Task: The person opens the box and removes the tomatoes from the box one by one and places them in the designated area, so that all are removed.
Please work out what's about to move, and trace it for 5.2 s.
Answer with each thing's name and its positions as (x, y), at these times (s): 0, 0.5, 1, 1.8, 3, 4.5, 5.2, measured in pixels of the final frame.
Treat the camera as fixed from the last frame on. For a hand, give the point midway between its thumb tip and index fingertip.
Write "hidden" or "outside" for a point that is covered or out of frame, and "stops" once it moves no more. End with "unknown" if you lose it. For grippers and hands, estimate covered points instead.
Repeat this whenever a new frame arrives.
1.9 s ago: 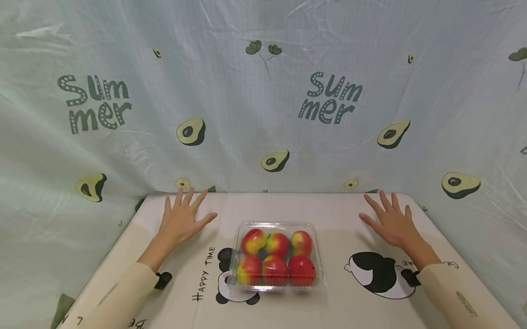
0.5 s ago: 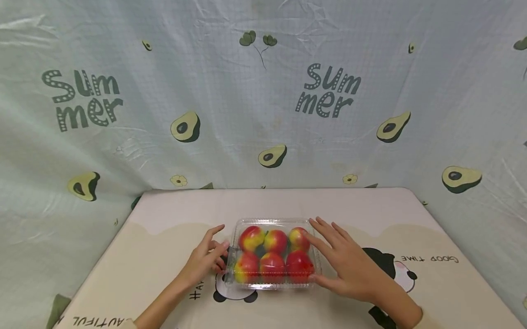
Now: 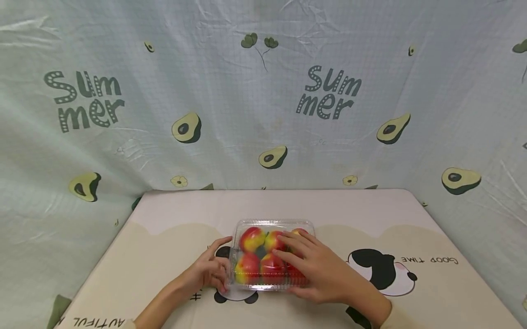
right hand: (276, 273) (272, 279) (273, 279) (271, 280) (271, 279) (287, 271) (288, 272)

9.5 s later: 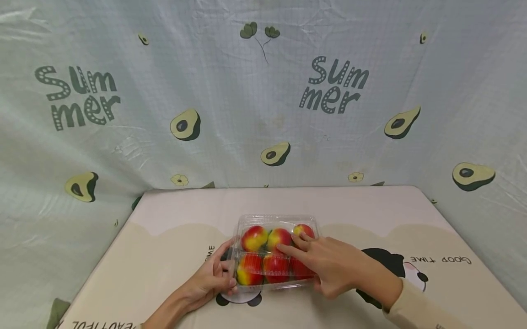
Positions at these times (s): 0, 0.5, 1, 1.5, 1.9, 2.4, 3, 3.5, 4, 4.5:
right hand: (294, 268) (295, 268) (296, 266) (298, 264) (295, 254) (294, 230) (294, 202) (290, 182) (289, 176) (291, 174)

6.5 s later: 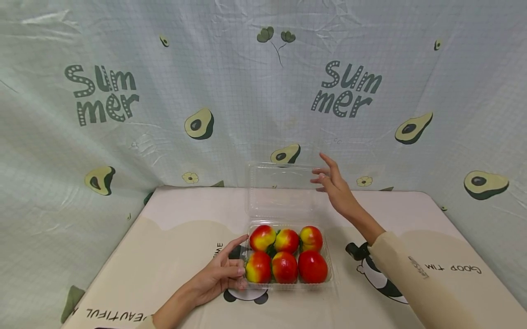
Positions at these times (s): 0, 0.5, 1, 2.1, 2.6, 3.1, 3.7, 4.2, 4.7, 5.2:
right hand: (316, 164) (316, 159) (314, 162) (312, 194) (312, 198) (313, 202) (320, 199) (319, 205) (305, 233) (304, 239)

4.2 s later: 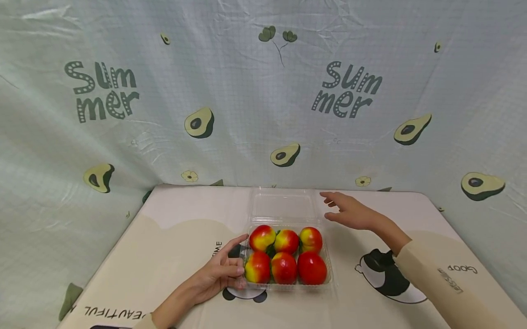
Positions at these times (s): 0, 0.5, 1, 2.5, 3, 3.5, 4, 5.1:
red and yellow tomato: (310, 239) (310, 239) (310, 237) (314, 233) (320, 228) (335, 221) (348, 221) (356, 220)
right hand: (318, 206) (304, 233) (303, 239) (308, 233) (314, 227) (331, 220) (346, 220) (356, 218)

